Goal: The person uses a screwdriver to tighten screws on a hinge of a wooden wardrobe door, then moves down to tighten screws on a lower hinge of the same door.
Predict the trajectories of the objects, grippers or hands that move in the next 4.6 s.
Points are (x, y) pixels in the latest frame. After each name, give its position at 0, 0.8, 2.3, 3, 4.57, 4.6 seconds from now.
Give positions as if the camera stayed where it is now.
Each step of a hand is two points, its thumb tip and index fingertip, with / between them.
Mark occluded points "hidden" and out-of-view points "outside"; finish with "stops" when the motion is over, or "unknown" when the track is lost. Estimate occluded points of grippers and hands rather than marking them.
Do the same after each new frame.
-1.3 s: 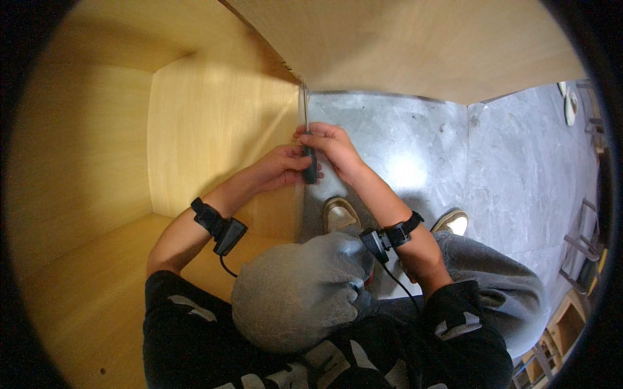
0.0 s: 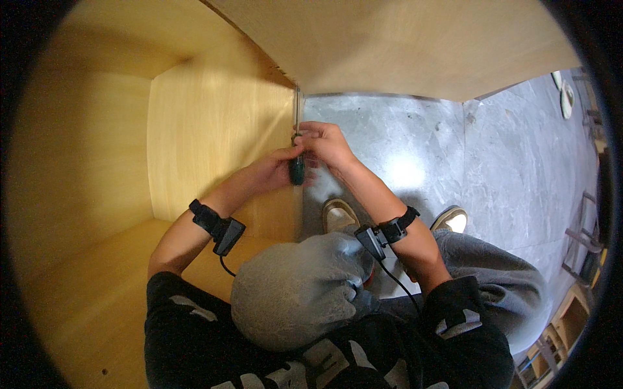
screwdriver with dark green handle: (296, 148) (296, 146) (296, 149) (301, 146) (245, 131) (198, 172)
right hand: (299, 138)/(297, 131) (296, 135)/(296, 125) (292, 142)/(294, 133) (304, 133)/(293, 129) (312, 125)/(319, 130) (325, 123)/(336, 130)

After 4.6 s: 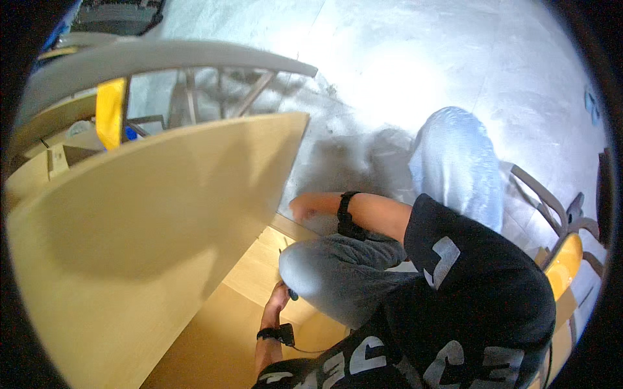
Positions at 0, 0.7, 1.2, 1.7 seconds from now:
screwdriver with dark green handle: (290, 289) (309, 347) (328, 362) (312, 330)
left hand: (292, 278)/(295, 274) (345, 376)/(348, 359) outside outside
right hand: (300, 219)/(307, 214) (291, 354)/(328, 332) (322, 377)/(332, 358) (313, 341)/(322, 324)

